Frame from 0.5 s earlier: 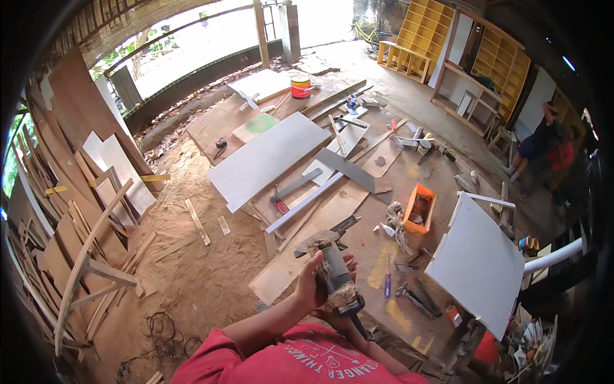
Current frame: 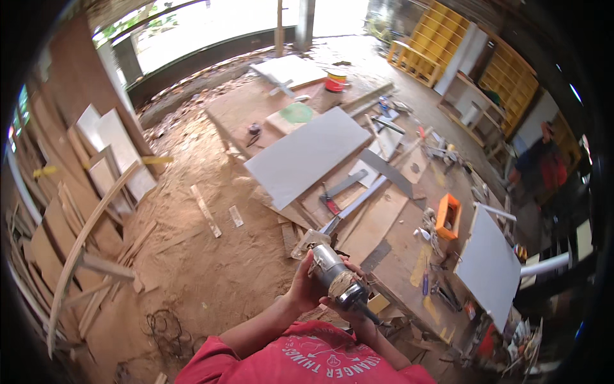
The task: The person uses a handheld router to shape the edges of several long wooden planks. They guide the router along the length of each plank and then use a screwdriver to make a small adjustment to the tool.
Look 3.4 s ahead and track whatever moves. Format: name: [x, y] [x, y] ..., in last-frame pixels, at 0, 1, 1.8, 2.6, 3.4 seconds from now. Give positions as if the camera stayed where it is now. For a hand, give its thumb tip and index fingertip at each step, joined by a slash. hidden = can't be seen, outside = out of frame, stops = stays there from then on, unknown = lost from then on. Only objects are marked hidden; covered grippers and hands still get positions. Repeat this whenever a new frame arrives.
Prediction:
handheld trim router with black cord: [333, 274] [219, 332] [89, 292] [61, 282] [39, 288]
left hand: [304, 249]/[344, 256] [238, 348]/[200, 321] [89, 300]/[76, 283] [99, 333]/[102, 338] [94, 358]/[98, 363]
right hand: [318, 305]/[348, 264] [230, 343]/[206, 314] [101, 307]/[90, 281] [64, 297]/[61, 293] [43, 299]/[39, 292]

